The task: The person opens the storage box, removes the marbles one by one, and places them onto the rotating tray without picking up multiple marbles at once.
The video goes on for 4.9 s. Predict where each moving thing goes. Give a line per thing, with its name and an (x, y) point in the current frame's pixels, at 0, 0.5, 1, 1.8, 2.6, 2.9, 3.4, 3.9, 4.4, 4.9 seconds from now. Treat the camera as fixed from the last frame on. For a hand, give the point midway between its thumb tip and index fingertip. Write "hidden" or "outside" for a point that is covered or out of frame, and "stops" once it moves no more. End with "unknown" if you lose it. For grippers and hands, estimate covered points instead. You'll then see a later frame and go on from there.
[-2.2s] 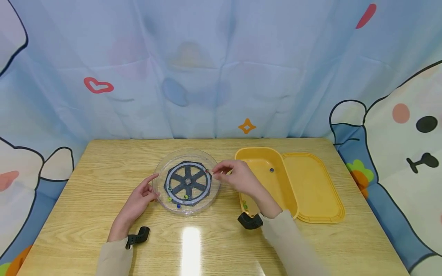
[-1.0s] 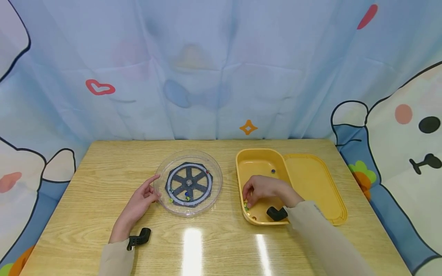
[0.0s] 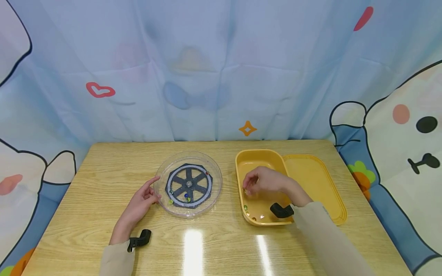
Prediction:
yellow-green marble: (244, 189) (227, 180) (202, 185) (192, 188) stops
green marble: (245, 207) (245, 207) (245, 207) (245, 207) (245, 207) (245, 207) (245, 207) (246, 208) (245, 202) (244, 190)
right hand: (257, 190) (241, 180) (216, 185) (211, 190) (239, 173) (252, 176) (258, 199) (259, 205) (258, 202) (257, 190)

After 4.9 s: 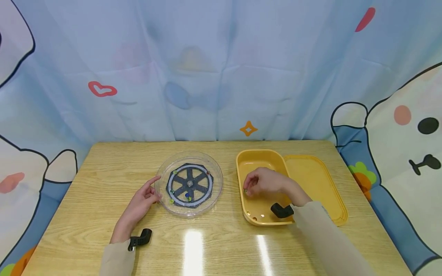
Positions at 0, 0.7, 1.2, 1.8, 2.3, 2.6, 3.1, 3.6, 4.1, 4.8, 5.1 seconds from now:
green marble: (244, 190) (230, 177) (209, 180) (172, 202) stops
clear whitish marble: hidden hidden hidden hidden hidden hidden (249, 213) (249, 211) (248, 212) (247, 203) (245, 195)
right hand: (258, 190) (242, 177) (222, 180) (216, 182) (233, 173) (244, 173) (258, 193) (261, 208) (261, 210) (260, 201) (257, 192)

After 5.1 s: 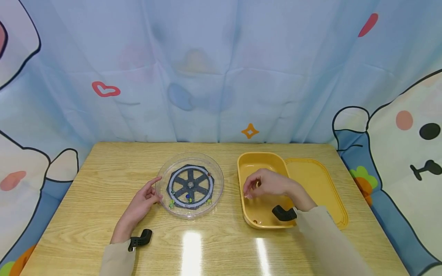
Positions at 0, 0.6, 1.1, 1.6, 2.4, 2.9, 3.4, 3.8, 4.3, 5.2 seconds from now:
clear whitish marble: (246, 197) (225, 187) (210, 184) (207, 186) (194, 197) stops
reddish-brown marble: (255, 222) (255, 222) (255, 222) (255, 222) (255, 222) (255, 222) (255, 222) (248, 214) (246, 205) (245, 188)
right hand: (258, 194) (236, 185) (222, 181) (220, 184) (242, 179) (260, 198) (266, 217) (262, 210) (259, 205) (257, 188)

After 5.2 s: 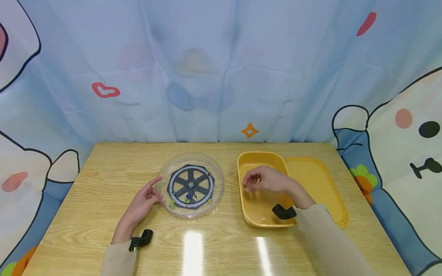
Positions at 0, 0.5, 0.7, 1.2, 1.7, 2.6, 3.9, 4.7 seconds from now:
reddish-brown marble: (245, 187) (225, 178) (216, 174) (206, 181) (193, 182) (168, 185) stops
right hand: (257, 187) (237, 176) (228, 175) (219, 180) (220, 179) (266, 167) (275, 165) (275, 165)

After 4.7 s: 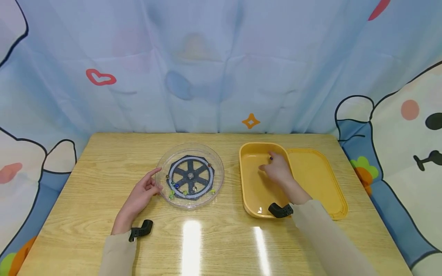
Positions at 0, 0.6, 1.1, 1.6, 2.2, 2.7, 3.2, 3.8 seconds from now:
dark blue marble: (271, 159) (262, 155) (248, 154) (243, 158) (244, 159) (247, 154) (233, 157) (209, 174)
right hand: (276, 157) (274, 155) (260, 156) (254, 158) (256, 158) (257, 151) (243, 157) (221, 175)

